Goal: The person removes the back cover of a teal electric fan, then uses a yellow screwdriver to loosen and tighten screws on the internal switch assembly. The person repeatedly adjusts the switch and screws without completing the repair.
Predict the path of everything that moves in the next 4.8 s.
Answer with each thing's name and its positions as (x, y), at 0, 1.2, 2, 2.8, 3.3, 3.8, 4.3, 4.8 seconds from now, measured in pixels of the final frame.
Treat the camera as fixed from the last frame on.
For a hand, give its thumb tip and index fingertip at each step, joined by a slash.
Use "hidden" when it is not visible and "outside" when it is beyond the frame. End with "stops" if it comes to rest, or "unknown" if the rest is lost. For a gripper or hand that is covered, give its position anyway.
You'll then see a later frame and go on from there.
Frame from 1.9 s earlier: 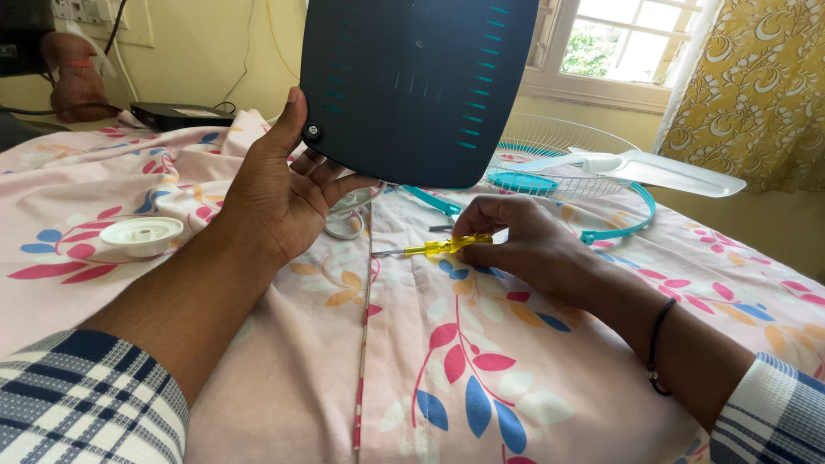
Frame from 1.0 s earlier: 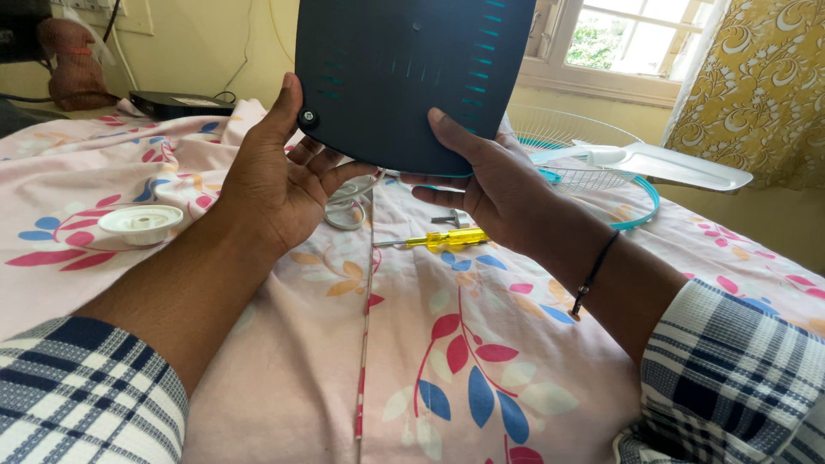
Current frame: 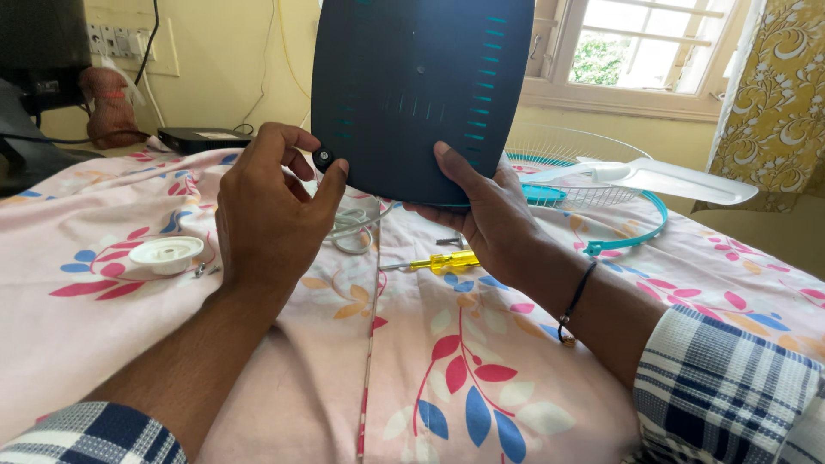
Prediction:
black vented fan base cover: (418, 90) (418, 100) (419, 103) (416, 102) (415, 105) (417, 102) (417, 125) (421, 138)
teal fan base: hidden hidden hidden hidden hidden hidden (524, 67) (524, 84)
black rubber foot: (322, 157) (319, 149) (325, 157) (330, 156) (311, 141) (320, 149) (347, 156) (386, 149)
left hand: (344, 167)/(311, 152) (337, 147)/(313, 145) (342, 156)/(321, 150) (347, 164)/(330, 152) (331, 143)/(311, 140) (334, 158)/(320, 145) (363, 163)/(350, 157) (397, 156)/(389, 148)
right hand: (442, 147)/(436, 147) (447, 147)/(443, 144) (447, 147)/(443, 149) (446, 151)/(445, 146) (444, 151)/(441, 149) (448, 150)/(448, 147) (437, 201)/(455, 189) (447, 200)/(459, 179)

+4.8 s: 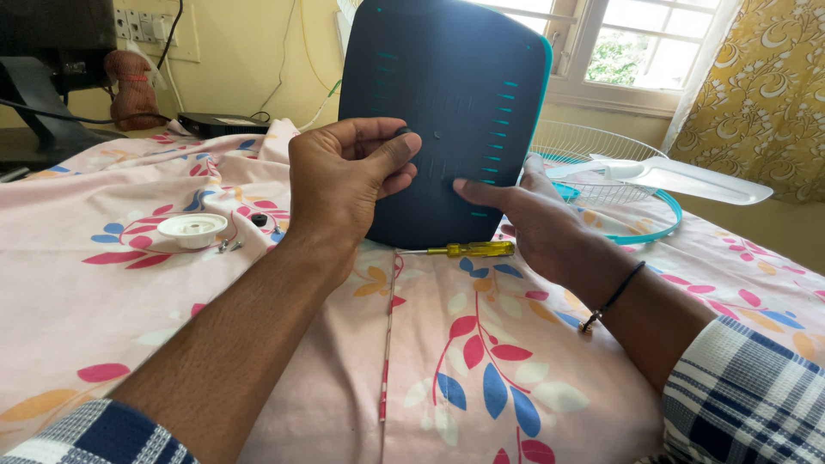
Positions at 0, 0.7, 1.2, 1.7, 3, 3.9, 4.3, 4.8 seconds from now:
black vented fan base cover: (441, 122) (455, 111) stops
black rubber foot: (404, 133) (455, 136) (461, 135) (466, 135) (467, 143) (502, 131) (497, 137) (482, 142)
left hand: (415, 141)/(406, 133) (464, 137)/(449, 127) (472, 137)/(460, 133) (472, 140)/(463, 131) (454, 144)/(452, 121) (495, 255)/(501, 249) (496, 259)/(489, 258) (445, 177)/(443, 155)
right hand: (462, 188)/(474, 167) (467, 156)/(457, 153) (473, 146)/(465, 156) (475, 140)/(464, 152) (484, 141)/(470, 147) (518, 133)/(512, 140) (511, 140)/(504, 146) (496, 147)/(490, 147)

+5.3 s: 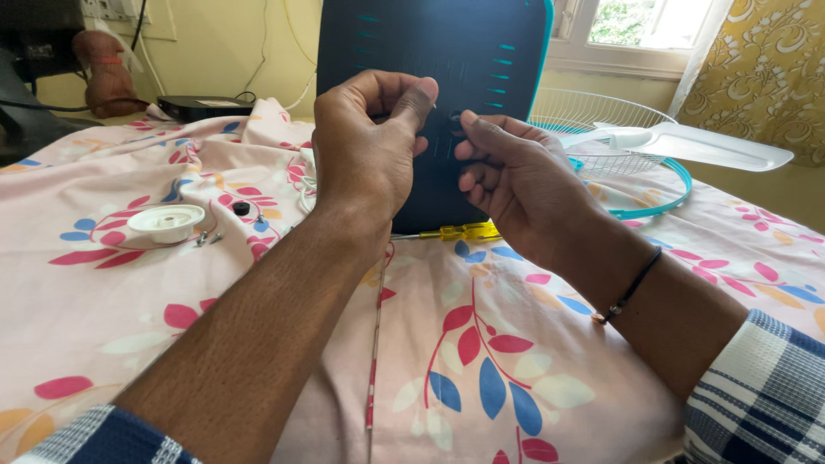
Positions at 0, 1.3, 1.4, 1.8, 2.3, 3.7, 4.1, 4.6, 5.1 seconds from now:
black vented fan base cover: (441, 101) (441, 101) (441, 101) (441, 101) (441, 101) (441, 101) (441, 101) (424, 94) (400, 98)
black rubber foot: (458, 120) (244, 165) (250, 171) (247, 194) (234, 197) stops
left hand: (431, 84)/(431, 100) (241, 155)/(242, 152) (255, 164)/(251, 150) (239, 184)/(250, 175) (236, 181)/(229, 168) (219, 177)/(216, 167) (319, 122)/(309, 129) (368, 104)/(365, 129) (343, 121)/(319, 124)
right hand: (476, 115)/(467, 129) (443, 148)/(434, 158) (441, 150)/(432, 162) (441, 153)/(431, 166) (441, 153)/(432, 165) (442, 154)/(432, 167) (452, 153)/(445, 165) (482, 118)/(478, 162) (504, 142)/(514, 126)

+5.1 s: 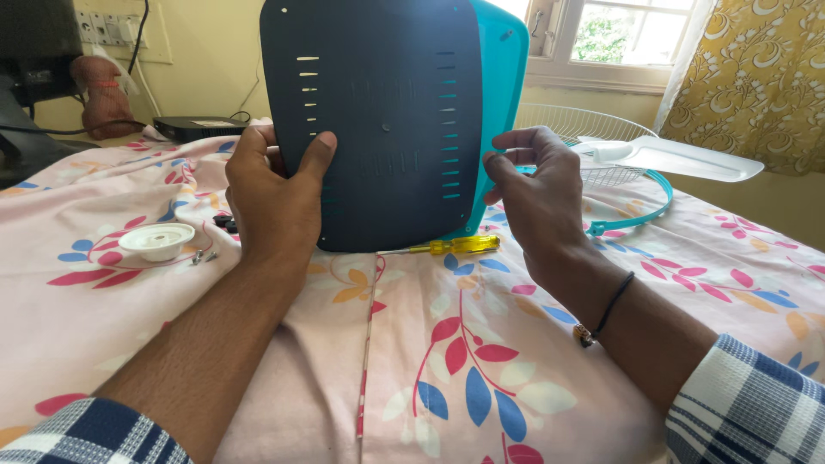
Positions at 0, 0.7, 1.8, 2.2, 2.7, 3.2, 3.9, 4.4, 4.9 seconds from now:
black vented fan base cover: (380, 122) (300, 108) (123, 170) (140, 193) (153, 199) stops
teal fan base: (500, 90) (500, 90) (500, 90) (500, 90) (500, 90) (500, 90) (500, 90) (411, 111) (390, 106)
yellow screwdriver: (441, 246) (441, 246) (441, 246) (441, 246) (441, 246) (441, 246) (441, 246) (436, 244) (437, 222)
left hand: (330, 142)/(307, 144) (213, 124)/(227, 125) (62, 168)/(77, 170) (105, 170)/(53, 171) (146, 188)/(106, 190) (144, 195)/(149, 202) (355, 118)/(307, 76) (367, 98)/(361, 87) (343, 111)/(326, 110)
right hand: (487, 159)/(496, 144) (443, 169)/(441, 149) (390, 225)/(381, 212) (383, 232)/(375, 221) (384, 235)/(376, 227) (416, 215)/(414, 212) (452, 195)/(446, 194) (461, 235)/(454, 220) (451, 234)/(447, 216)

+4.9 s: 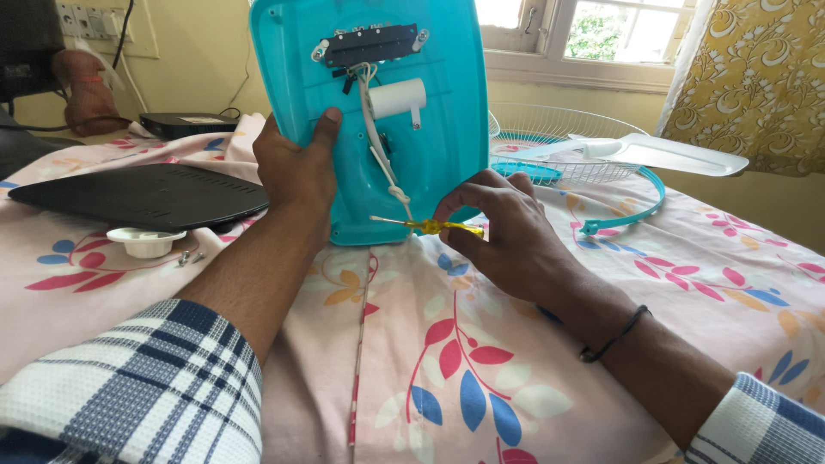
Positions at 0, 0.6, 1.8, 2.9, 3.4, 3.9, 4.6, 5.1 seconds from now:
teal fan base: (383, 110) (401, 119) (404, 128) (398, 134) stops
yellow screwdriver: (431, 227) (448, 153) (453, 99) (410, 109) (405, 116) (399, 120) (402, 97) (409, 76)
left hand: (336, 115)/(318, 114) (354, 111)/(348, 110) (387, 80)/(336, 16) (394, 79)/(342, 46) (394, 76)/(344, 46) (394, 76)/(330, 37) (389, 79)/(342, 42) (396, 66)/(348, 33)
right hand: (446, 238)/(441, 220) (451, 171)/(464, 157) (462, 95)/(466, 88) (405, 91)/(409, 80) (397, 105)/(405, 95) (394, 117)/(400, 93) (400, 87)/(400, 67) (378, 59)/(382, 60)

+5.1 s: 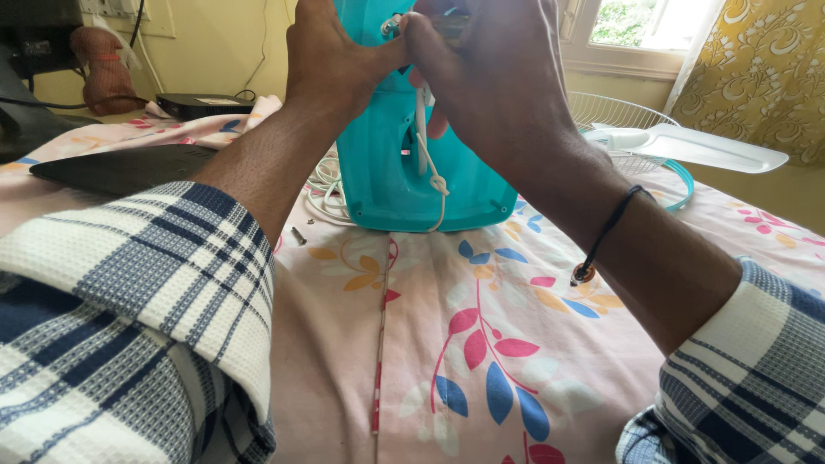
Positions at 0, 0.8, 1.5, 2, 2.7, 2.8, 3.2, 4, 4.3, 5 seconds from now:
teal fan base: (419, 110) (432, 96) stops
yellow screwdriver: (446, 27) outside outside outside outside outside (430, 7) (425, 9) (441, 20) (480, 86)
left hand: (420, 32)/outside (426, 44)/outside (415, 44)/outside (422, 47)/outside (417, 48)/outside (419, 47)/outside (423, 43)/outside (419, 45)/outside stops
right hand: (406, 16)/(409, 19) (384, 22)/(407, 6) (406, 9)/(429, 32) (390, 5)/outside (410, 7)/outside (422, 24)/(423, 6) (412, 47)/(426, 21) (443, 30)/(442, 14) (431, 39)/(434, 13) (501, 83)/(492, 102)

